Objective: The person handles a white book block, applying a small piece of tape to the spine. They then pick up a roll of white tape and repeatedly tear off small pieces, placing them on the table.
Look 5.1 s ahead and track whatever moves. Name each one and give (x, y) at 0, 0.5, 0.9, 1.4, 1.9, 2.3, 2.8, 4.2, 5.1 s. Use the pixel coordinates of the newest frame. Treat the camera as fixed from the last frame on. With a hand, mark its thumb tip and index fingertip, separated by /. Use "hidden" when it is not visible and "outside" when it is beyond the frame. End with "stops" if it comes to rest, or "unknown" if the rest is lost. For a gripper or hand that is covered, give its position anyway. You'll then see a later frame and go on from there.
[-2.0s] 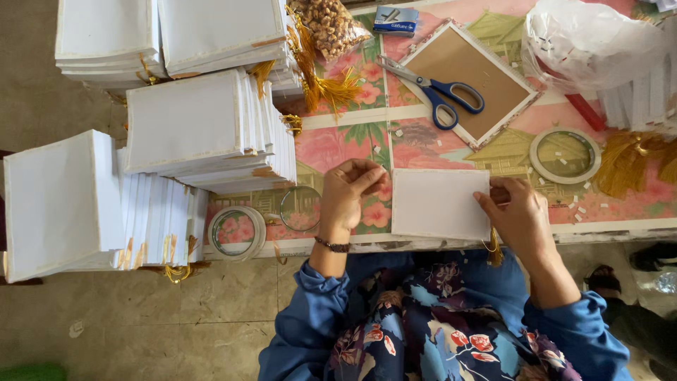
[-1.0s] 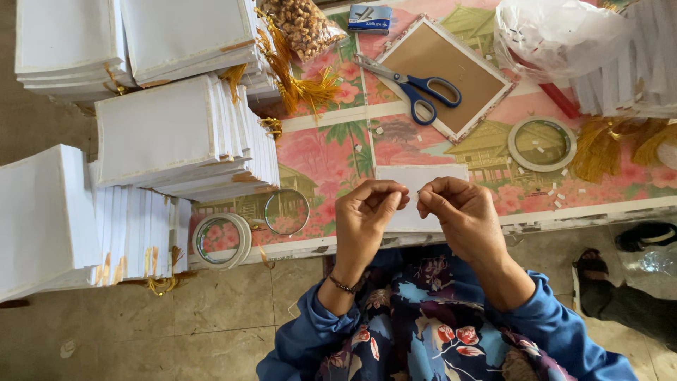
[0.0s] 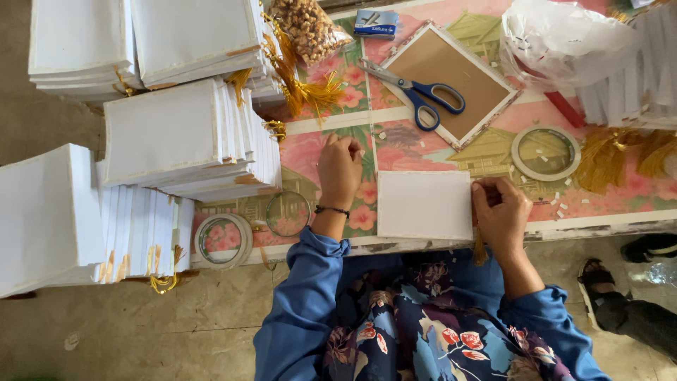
small white tape piece: (343, 173) (321, 163) stops
small white tape piece: (362, 152) hidden hidden hidden (413, 195) (413, 201) (414, 203) (421, 206) (424, 207)
left hand: (359, 155)/(357, 152) (360, 157)/(357, 156) (357, 160)/(352, 157) (365, 155)/(359, 149) (413, 196)/(407, 190) (413, 209)/(410, 198) (414, 210)/(410, 202) (418, 212)/(412, 204) (421, 212)/(420, 206)
right hand: (477, 186)/(477, 185) (477, 188)/(478, 187) (477, 188)/(478, 187) (477, 188)/(478, 187) (420, 197)/(419, 195) (419, 200)/(419, 200) (418, 201)/(418, 203) (424, 207)/(425, 206) (427, 208)/(430, 212)

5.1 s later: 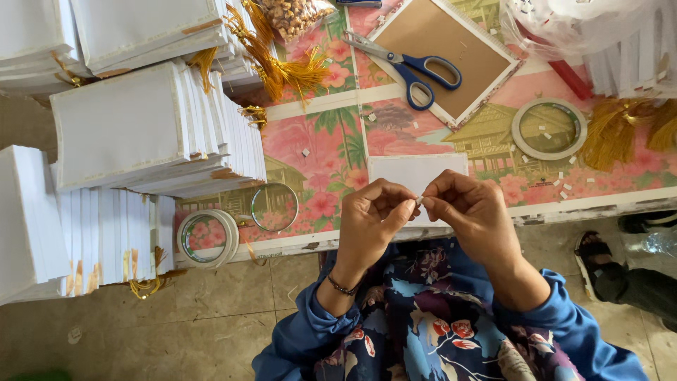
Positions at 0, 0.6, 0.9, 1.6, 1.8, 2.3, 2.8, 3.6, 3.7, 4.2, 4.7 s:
small white tape piece: (418, 200) (414, 201) (412, 197) (411, 199) (413, 199) (413, 199) (407, 194) (364, 178) (362, 177) hidden hidden
left hand: (414, 204)/(413, 198) (413, 206)/(409, 202) (413, 201)/(409, 198) (413, 204)/(415, 200) (412, 205)/(413, 201) (413, 202)/(412, 198) (404, 199)/(405, 196) (360, 178)/(356, 178) (358, 178)/(355, 176) (363, 180)/(361, 168) (368, 176)/(367, 175)
right hand: (421, 199)/(425, 203) (438, 188)/(438, 187) (421, 195)/(419, 196) (416, 198)/(419, 201) (418, 198)/(418, 202) (419, 197)/(417, 199) (422, 191)/(421, 193) (467, 182)/(475, 166) (467, 179)/(476, 161) (467, 185)/(481, 172) (450, 186)/(473, 177)

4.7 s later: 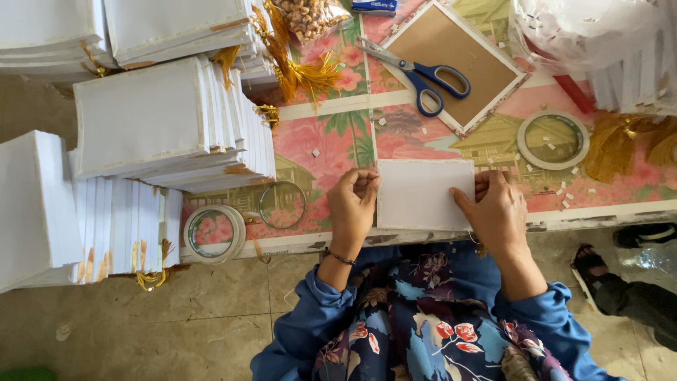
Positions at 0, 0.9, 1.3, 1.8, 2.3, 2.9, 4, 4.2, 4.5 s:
white book block with gold tassel: (425, 195) (448, 189) (446, 194) (449, 200) stops
small white tape piece: hidden hidden (371, 173) (379, 183) stops
left hand: (377, 179)/(375, 178) (367, 178)/(359, 169) (364, 177)/(362, 176) (374, 184)/(372, 174) (375, 184)/(368, 180) (380, 186)/(376, 184) stops
right hand: (455, 192)/(477, 184) (479, 189)/(504, 180) (471, 200)/(495, 196) (472, 207)/(493, 202) stops

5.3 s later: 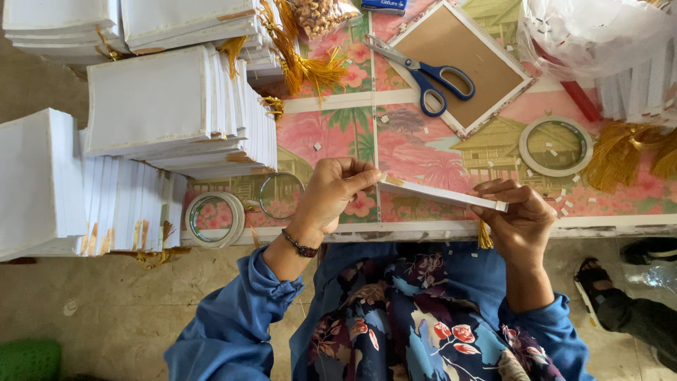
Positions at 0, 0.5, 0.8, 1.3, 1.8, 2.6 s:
white book block with gold tassel: (443, 195) (441, 194) (441, 194) (442, 194) (440, 191) (522, 209)
left hand: (379, 173)/(378, 176) (378, 175)/(371, 178) (378, 175)/(372, 175) (386, 171)/(377, 170) (400, 183)/(397, 165) (454, 209)/(462, 199)
right hand: (472, 208)/(493, 204) (471, 208)/(492, 204) (470, 209)/(491, 206) (470, 204)/(492, 203) (468, 204)/(488, 199) (568, 229)/(571, 221)

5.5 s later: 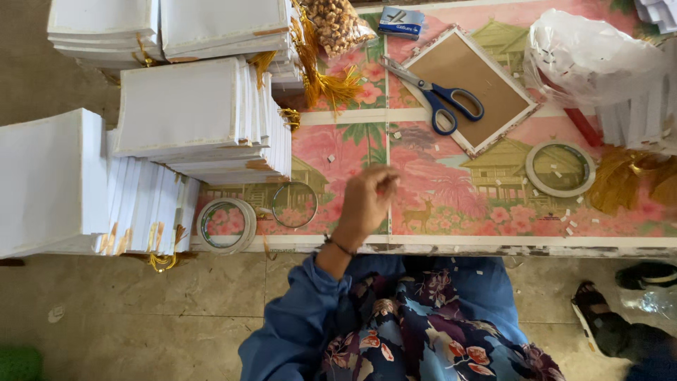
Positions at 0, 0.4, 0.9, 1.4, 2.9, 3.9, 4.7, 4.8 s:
white plastic bag of small pieces: (592, 59) (592, 59) (592, 59) (594, 58) (570, 57) (553, 68) stops
bunch of small white pieces: hidden hidden hidden hidden (562, 59) (467, 120) (434, 128) (434, 128)
left hand: (399, 179)/(401, 178) (403, 142)/(400, 138) (386, 138)/(386, 136) (377, 127)/(380, 125) (493, 135)/(507, 92) (439, 101)/(442, 98) (397, 131)/(400, 128) (402, 132)/(405, 128)
right hand: (636, 217)/(619, 213) (463, 203)/(464, 201) (603, 172)/(603, 161) (613, 75)/(591, 56) (539, 73)/(551, 74) (438, 152)/(437, 140) (426, 150)/(423, 146) (422, 149)/(424, 141)

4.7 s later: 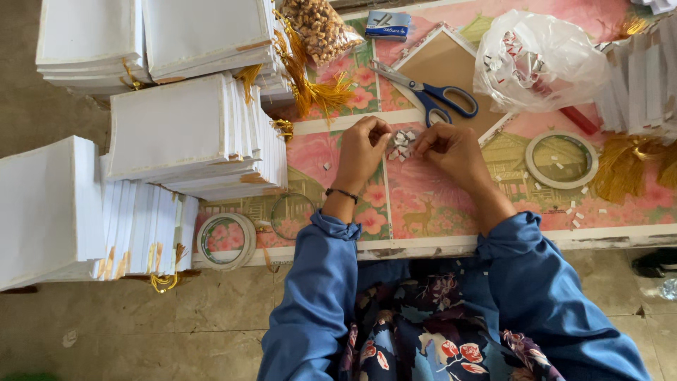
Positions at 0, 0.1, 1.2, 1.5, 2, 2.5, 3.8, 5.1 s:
roll of white tape: (562, 160) (562, 160) (562, 160) (562, 160) (562, 160) (562, 160) (501, 159) (470, 156)
left hand: (389, 135)/(391, 132) (394, 136)/(396, 132) (417, 142)/(411, 138) (410, 142)/(406, 137) (415, 142)/(410, 134) (414, 142)/(410, 137) (421, 149)/(416, 138) (437, 166)/(431, 155)
right hand: (419, 152)/(416, 148) (415, 152)/(417, 144) (416, 139)/(416, 136) (419, 134)/(417, 128) (418, 136)/(419, 138) (412, 145)/(415, 143) (506, 143)/(497, 138) (500, 124)/(454, 100)

